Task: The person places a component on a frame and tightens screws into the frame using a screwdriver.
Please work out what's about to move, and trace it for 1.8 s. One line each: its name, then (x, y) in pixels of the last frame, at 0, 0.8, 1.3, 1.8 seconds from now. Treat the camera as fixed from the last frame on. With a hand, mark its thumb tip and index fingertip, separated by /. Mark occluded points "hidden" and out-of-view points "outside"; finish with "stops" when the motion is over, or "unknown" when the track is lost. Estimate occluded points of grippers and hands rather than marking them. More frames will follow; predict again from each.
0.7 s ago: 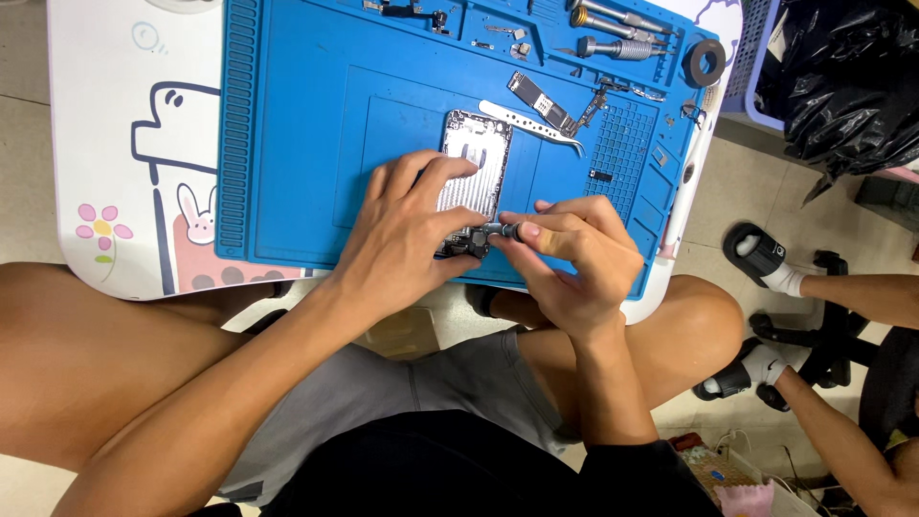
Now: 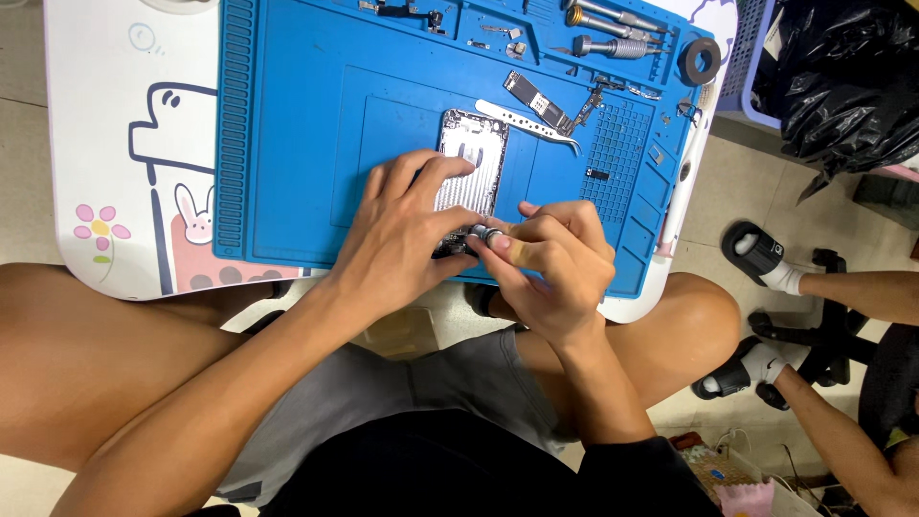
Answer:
small metal precision screwdriver: (487, 236) (516, 217) (507, 230) (506, 226)
right hand: (488, 236)/(497, 244) (509, 215)/(527, 226) (505, 234)/(512, 240) (505, 220)/(522, 228)

